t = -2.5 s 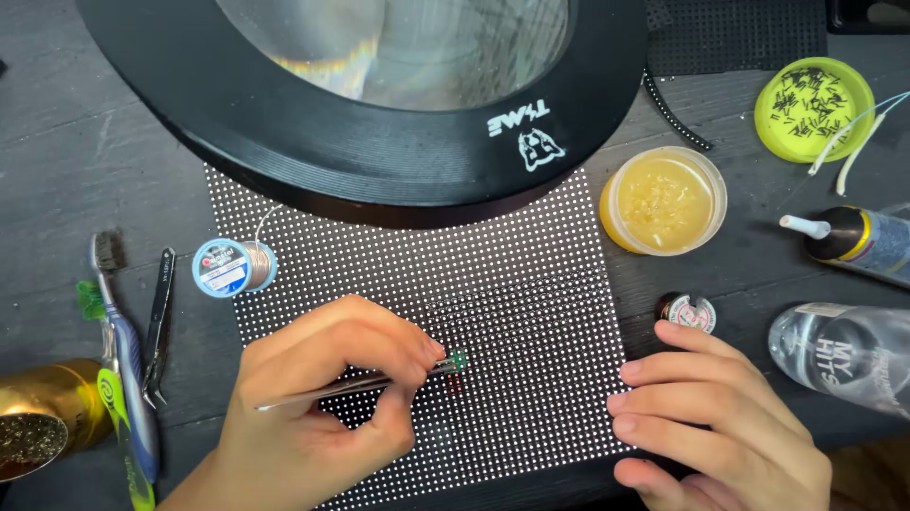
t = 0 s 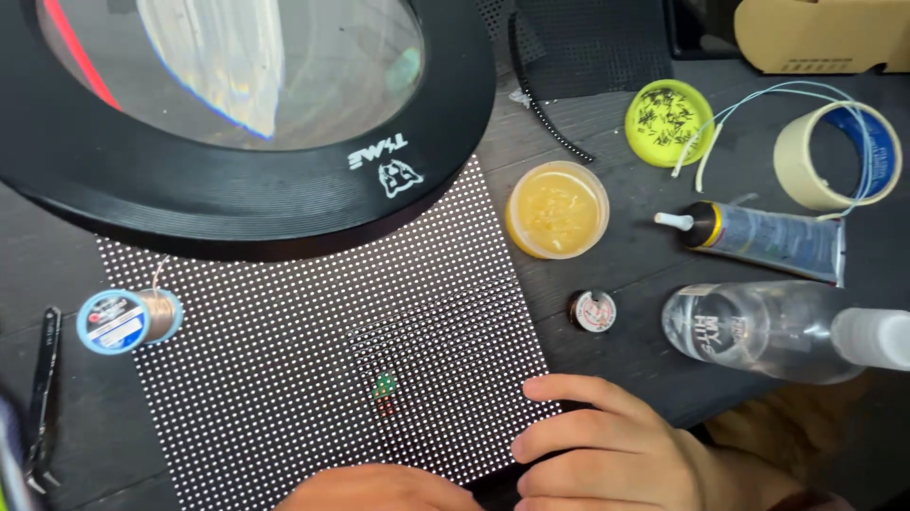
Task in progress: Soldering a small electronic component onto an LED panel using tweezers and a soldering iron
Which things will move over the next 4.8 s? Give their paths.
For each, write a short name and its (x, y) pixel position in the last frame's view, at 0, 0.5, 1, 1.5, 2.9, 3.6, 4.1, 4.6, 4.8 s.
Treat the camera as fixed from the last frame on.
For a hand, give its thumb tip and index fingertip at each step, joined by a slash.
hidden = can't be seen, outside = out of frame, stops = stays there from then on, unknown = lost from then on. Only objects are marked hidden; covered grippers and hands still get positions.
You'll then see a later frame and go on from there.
silver metal tweezers: hidden (261, 399) (231, 401) (218, 410) (377, 402) stops
left hand: (504, 453)/(481, 447) (346, 389)/(314, 377) (315, 397)/(316, 376) (292, 390)/(287, 394) (366, 439)/(379, 419) (376, 444)/(381, 431) (387, 451)/(371, 459) (394, 456)/(370, 460) (395, 455)/(371, 460)
right hand: (549, 510)/(516, 507) (662, 495)/(654, 498) (604, 404)/(682, 357) (496, 498)/(482, 432) (503, 437)/(474, 429) stops

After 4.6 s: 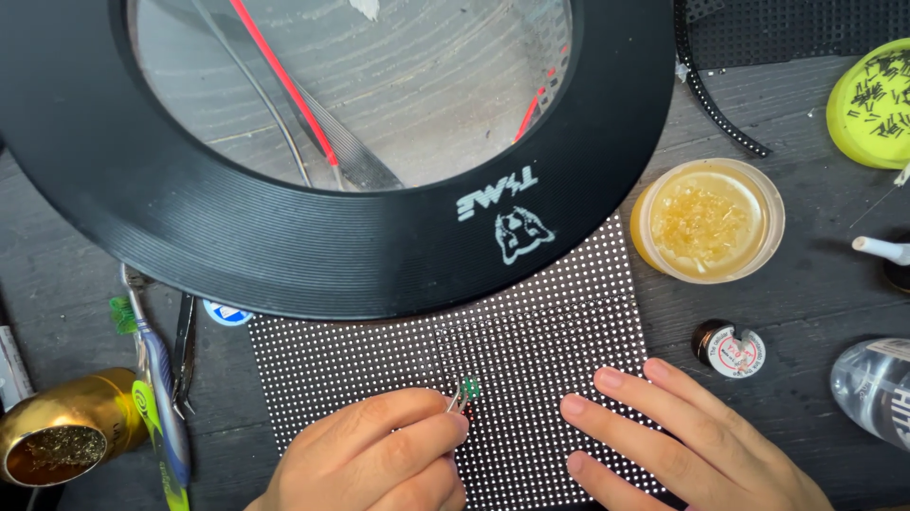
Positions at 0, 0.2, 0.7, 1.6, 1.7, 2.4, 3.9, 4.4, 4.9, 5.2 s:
silver metal tweezers: (456, 405) (457, 403) (459, 404) (460, 405) (460, 404) (461, 405) (456, 408) (459, 408) (449, 408) (389, 486)
left hand: (470, 466)/(444, 463) (471, 466)/(445, 463) (470, 467)/(444, 468) (459, 451)/(452, 464) (456, 449)/(453, 461) (475, 469)/(448, 468) (473, 473)/(444, 468) (470, 474)/(439, 474) (454, 476)/(433, 474) (443, 452)/(424, 473)
right hand: (591, 472)/(562, 460) (589, 474)/(562, 461) (590, 472)/(565, 460) (602, 477)/(568, 462) (602, 479)/(568, 464) (606, 479)/(569, 463) (609, 484)/(569, 466) (609, 487)/(571, 468) (597, 498)/(571, 468) (593, 507)/(572, 468)

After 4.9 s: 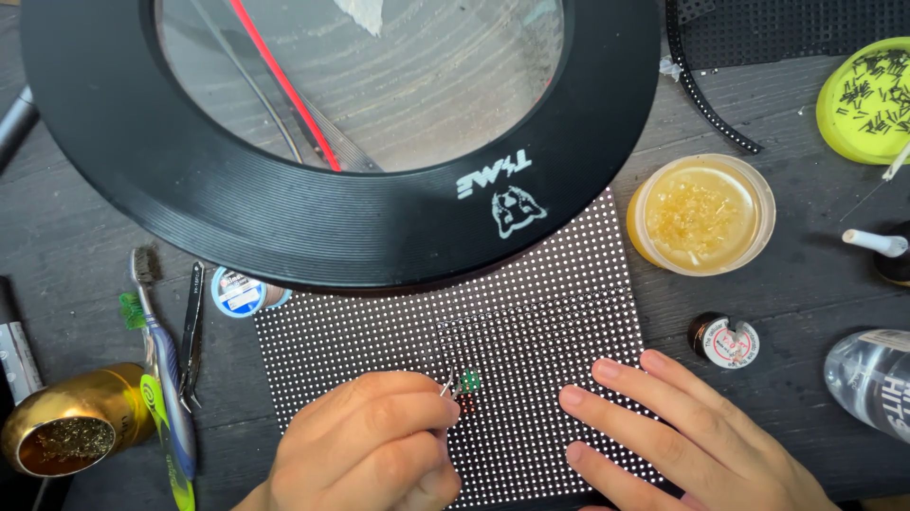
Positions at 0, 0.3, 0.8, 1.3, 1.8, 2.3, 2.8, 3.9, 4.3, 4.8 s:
silver metal tweezers: (448, 390) (390, 462) (385, 450) (374, 453) (383, 449) (392, 444) (401, 440) (445, 387) (451, 376) (454, 375)
left hand: (452, 453)/(433, 454) (442, 430)/(423, 450) (435, 414)/(411, 440) (432, 416)/(403, 442) outside (419, 491)/outside (444, 410)/(422, 415) (443, 429)/(451, 391) (469, 426)/(460, 416) (462, 416)/(464, 417)
right hand: (593, 481)/(567, 452) (589, 490)/(568, 451) (595, 477)/(569, 451) (584, 498)/(568, 452) (587, 505)/(557, 486) outside outside/(624, 484) (556, 442)/(543, 421) stops

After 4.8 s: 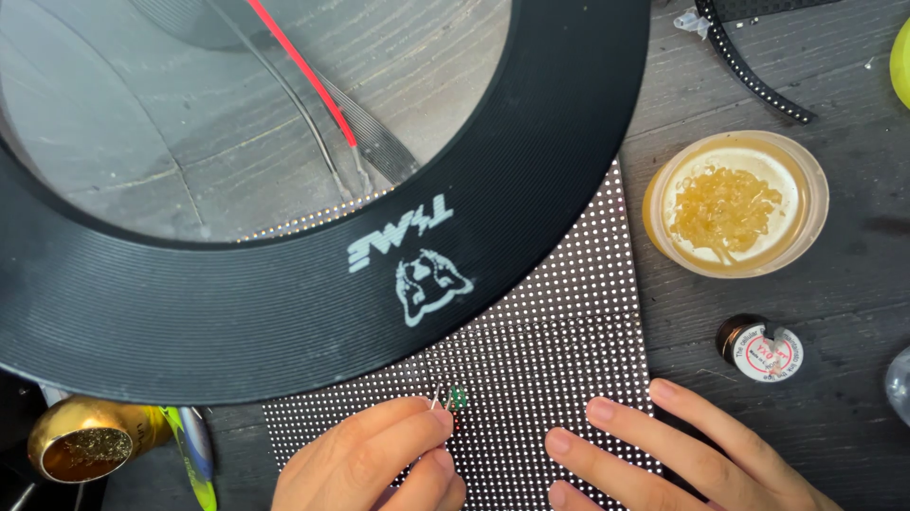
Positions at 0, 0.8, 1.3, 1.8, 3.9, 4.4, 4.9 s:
silver metal tweezers: (439, 405) (441, 404) (442, 406) (446, 406) hidden (354, 488) (346, 472)
left hand: (448, 451)/(449, 454) (436, 443)/(453, 435) (438, 444)/(456, 437) (436, 436)/(451, 419) unknown
right hand: (559, 479)/(543, 464) (559, 481)/(544, 463) (562, 480)/(542, 462) (563, 480)/(544, 463) outside outside outside/(720, 507)

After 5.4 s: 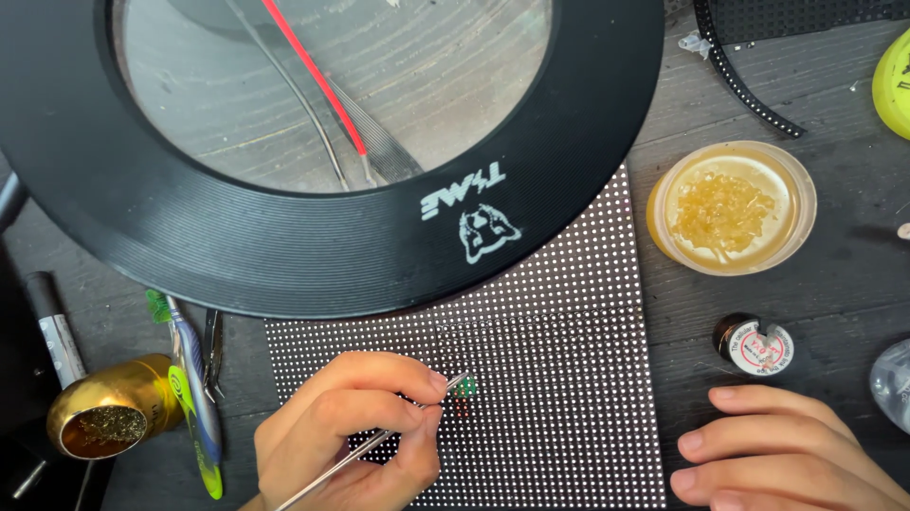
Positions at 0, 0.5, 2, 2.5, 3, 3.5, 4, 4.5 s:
silver metal tweezers: (373, 443) (376, 445) (331, 430) (342, 438) (348, 437) (342, 436) (346, 449) (347, 456)
left hand: (430, 401)/(420, 419) (431, 404)/(421, 421) (412, 398)/(384, 402) (435, 422)/(395, 411) (438, 422)/(397, 414) (431, 426)/(392, 416) (436, 436)/(395, 426) (439, 435)/(397, 427)
right hand: outside/(711, 494) outside/(707, 496) (764, 508)/(840, 481) outside/(836, 493) outside/(811, 492) outside/(802, 490) outside/(787, 493) outside/(777, 495)

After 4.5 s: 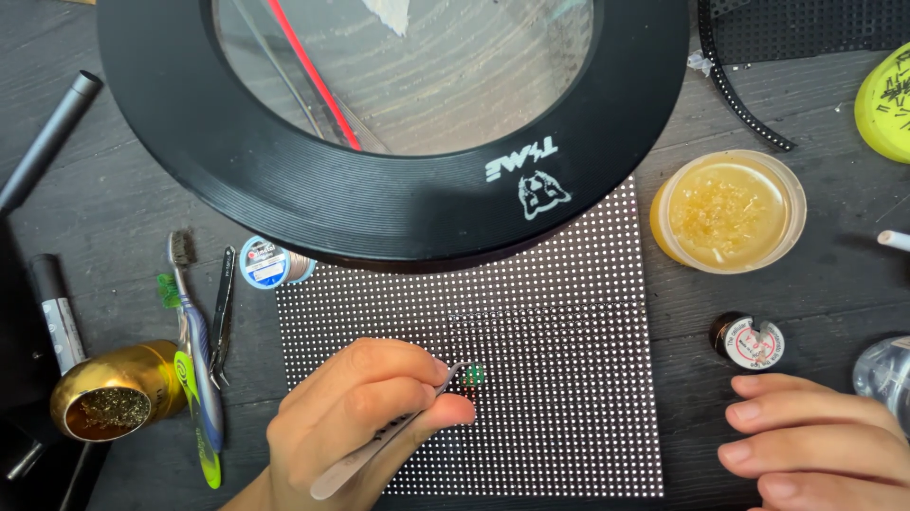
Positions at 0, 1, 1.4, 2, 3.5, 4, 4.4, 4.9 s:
silver metal tweezers: (384, 433) hidden hidden (275, 427) (358, 373) (358, 375) (355, 376) (348, 498)
left hand: (469, 416)/(431, 406) outside/(486, 479) outside (364, 431)/(342, 399) (416, 375)/(389, 376) (414, 377)/(386, 378) (415, 378)/(381, 379) outside
right hand: outside/(776, 483) (664, 489)/(665, 473) outside/(555, 504) (811, 468)/outside outside/(736, 508) outside/(733, 510) outside/(730, 509) outside/(650, 507)

